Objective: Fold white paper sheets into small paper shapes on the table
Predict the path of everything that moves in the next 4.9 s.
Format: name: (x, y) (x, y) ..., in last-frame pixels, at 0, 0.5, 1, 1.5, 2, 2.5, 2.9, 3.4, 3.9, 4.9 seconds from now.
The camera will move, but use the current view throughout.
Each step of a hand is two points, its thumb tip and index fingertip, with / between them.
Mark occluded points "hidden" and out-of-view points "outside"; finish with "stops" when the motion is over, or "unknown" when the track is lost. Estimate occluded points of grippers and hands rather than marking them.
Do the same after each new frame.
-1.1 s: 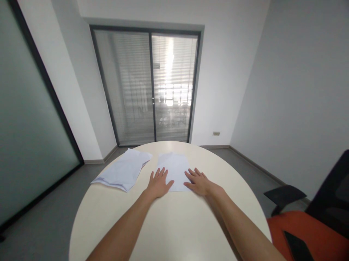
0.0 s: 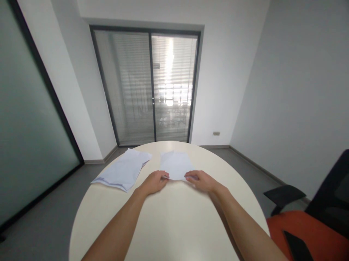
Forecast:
left hand: (167, 180)/(170, 177) (164, 172)/(161, 175) (163, 173)/(162, 175) (163, 172)/(162, 175) (162, 169)/(162, 170) (160, 169)/(161, 170) (160, 169)/(160, 169) (164, 173)/(163, 165) (163, 169)/(163, 174) (161, 171)/(159, 164)
right hand: (187, 179)/(184, 178) (194, 179)/(193, 175) (197, 170)/(199, 175) (197, 168)/(197, 170) (198, 166)/(197, 160) (198, 166)/(195, 168) (195, 173)/(198, 178) (196, 170)/(200, 177) (196, 169)/(200, 175) (193, 171)/(193, 175)

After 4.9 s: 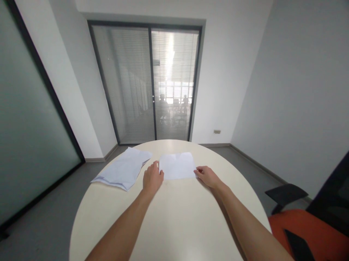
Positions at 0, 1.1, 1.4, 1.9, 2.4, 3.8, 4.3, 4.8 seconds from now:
white paper sheet: (177, 166) (176, 181) (178, 181) (177, 179) (176, 179) (176, 176) (178, 181) (176, 182)
left hand: (161, 170)/(159, 163) (173, 180)/(173, 171) (173, 179)/(170, 169) (175, 181)/(173, 170) (174, 180)/(173, 171) (174, 181)/(174, 172) (176, 186)/(177, 177) (175, 182)/(173, 171)
right hand: (195, 171)/(194, 175) (176, 181)/(176, 170) (181, 177)/(182, 168) (179, 178)/(179, 169) (180, 179)/(176, 171) (181, 179)/(177, 173) (178, 181)/(175, 173) (178, 182)/(177, 171)

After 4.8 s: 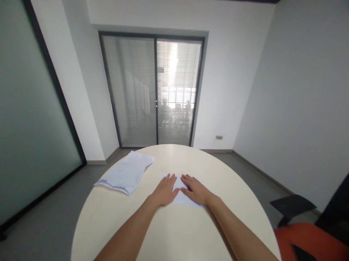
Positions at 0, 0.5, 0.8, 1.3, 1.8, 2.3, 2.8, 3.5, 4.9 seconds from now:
white paper sheet: (179, 189) (177, 188) (178, 187) (179, 186) (178, 187) (178, 186) (175, 186) (176, 184) (179, 182)
left hand: (179, 189)/(177, 178) (173, 185)/(172, 177) (173, 184)/(174, 176) (179, 189)/(176, 179) (175, 187)/(174, 178) (175, 185)/(175, 176) (171, 183)/(170, 176) (169, 182)/(169, 175) (177, 188)/(178, 181)

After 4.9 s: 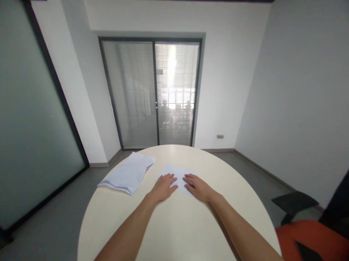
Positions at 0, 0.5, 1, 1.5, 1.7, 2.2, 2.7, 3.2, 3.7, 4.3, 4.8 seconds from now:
left hand: (177, 186)/(178, 179) (174, 184)/(175, 178) (177, 187)/(178, 184) (175, 183)/(177, 184) (175, 183)/(177, 185) (175, 186)/(179, 183) (179, 189)/(183, 186) (182, 193)/(184, 189) (182, 195)/(186, 189) (184, 194)/(187, 186) (181, 189)/(183, 182)
right hand: (185, 185)/(183, 179) (186, 184)/(183, 181) (184, 184)/(182, 183) (187, 180)/(188, 182) (188, 178)/(189, 181) (190, 181)/(185, 175) (187, 183)/(182, 181) (191, 179)/(188, 178) (189, 182)/(189, 177) (188, 183)/(188, 175) (185, 188)/(182, 179)

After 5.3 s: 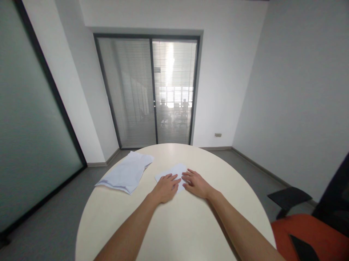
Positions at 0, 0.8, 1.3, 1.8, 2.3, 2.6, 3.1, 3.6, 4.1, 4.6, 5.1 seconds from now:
left hand: (178, 185)/(182, 180) (180, 194)/(182, 181) (178, 186)/(180, 181) (177, 180)/(178, 176) (172, 175)/(172, 176) (170, 176)/(171, 174) (169, 179)/(172, 175) (177, 184)/(176, 179) (171, 179)/(170, 174) (179, 184)/(180, 177) (179, 185)/(178, 178)
right hand: (184, 185)/(180, 180) (189, 181)/(187, 179) (185, 184)/(183, 179) (185, 182)/(182, 181) (186, 181)/(184, 184) (186, 185)/(182, 175) (185, 189)/(181, 182) (183, 189)/(178, 183) (183, 190)/(179, 179) (181, 185)/(179, 175) (187, 182)/(183, 175)

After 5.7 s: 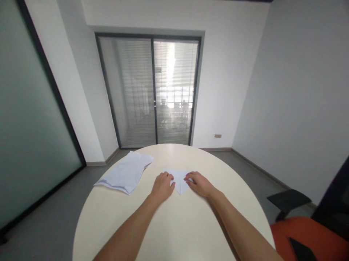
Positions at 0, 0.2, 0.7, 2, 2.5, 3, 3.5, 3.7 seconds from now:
white paper sheet: (179, 180) (180, 182) (181, 187) (181, 186) (181, 187) (181, 186) (178, 180) (178, 180)
left hand: (173, 183)/(173, 180) (171, 181)/(172, 181) (172, 181)/(173, 184) (172, 183)/(172, 176) (172, 183)/(174, 182) (178, 186)/(176, 186) (180, 189)/(178, 179) (180, 190)/(177, 178)
right hand: (188, 182)/(184, 181) (189, 182)/(185, 182) (189, 184)/(185, 184) (188, 183)/(185, 172) (188, 184)/(180, 179) (187, 184)/(180, 184) (182, 186)/(177, 179) (182, 188)/(179, 177)

